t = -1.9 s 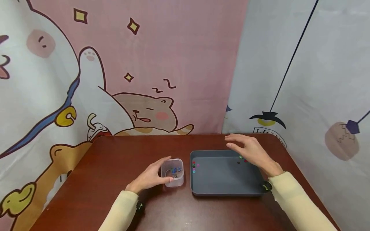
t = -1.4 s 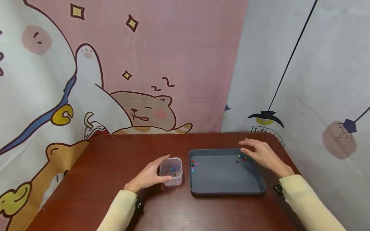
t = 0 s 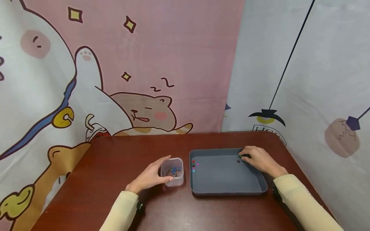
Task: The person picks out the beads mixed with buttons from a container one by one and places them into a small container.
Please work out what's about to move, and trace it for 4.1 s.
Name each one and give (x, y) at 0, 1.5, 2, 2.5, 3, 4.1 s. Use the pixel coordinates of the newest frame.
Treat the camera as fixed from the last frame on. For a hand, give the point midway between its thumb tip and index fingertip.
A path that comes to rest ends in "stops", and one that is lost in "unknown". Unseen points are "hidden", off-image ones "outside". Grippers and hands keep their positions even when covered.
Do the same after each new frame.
light green bead: (241, 156) (242, 151) (242, 144) (231, 140) (214, 141) (181, 154)
right hand: (245, 158) (248, 152) (248, 145) (237, 141) (219, 143) (185, 155)

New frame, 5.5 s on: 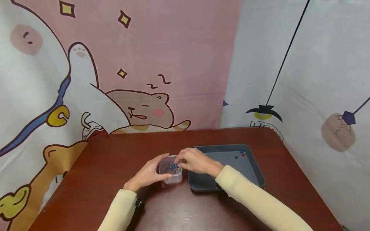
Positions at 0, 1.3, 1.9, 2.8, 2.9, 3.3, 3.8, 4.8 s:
right hand: (181, 166) (232, 137) (242, 146) (247, 154) stops

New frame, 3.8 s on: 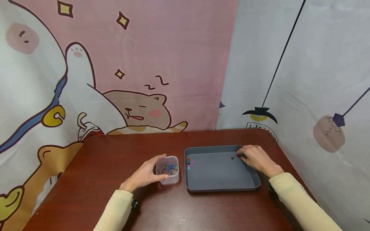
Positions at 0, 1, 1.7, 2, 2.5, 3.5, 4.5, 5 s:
dark green bead: hidden (239, 152) (237, 146) (233, 146) (226, 145) (194, 149) (175, 158) (174, 162)
right hand: (244, 156) (244, 154) (241, 148) (238, 147) (231, 146) (199, 150) (178, 159) (177, 163)

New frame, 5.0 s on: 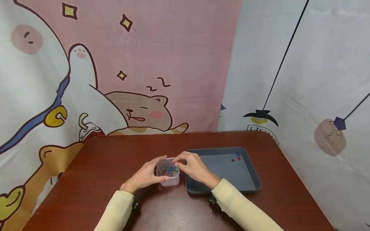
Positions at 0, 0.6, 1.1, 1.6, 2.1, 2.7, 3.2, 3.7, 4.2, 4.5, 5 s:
right hand: (178, 164) (178, 167) (186, 158) (213, 150) (235, 152) (242, 157) (242, 157) (243, 157) (242, 157) (241, 158) (243, 155)

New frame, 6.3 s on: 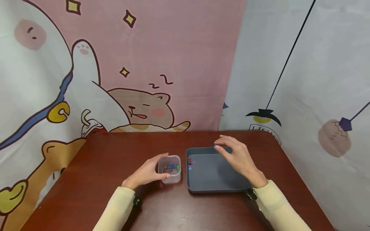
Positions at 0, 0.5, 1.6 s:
blue bead: (215, 146) (195, 149) (177, 162)
right hand: (220, 147) (200, 150) (180, 163)

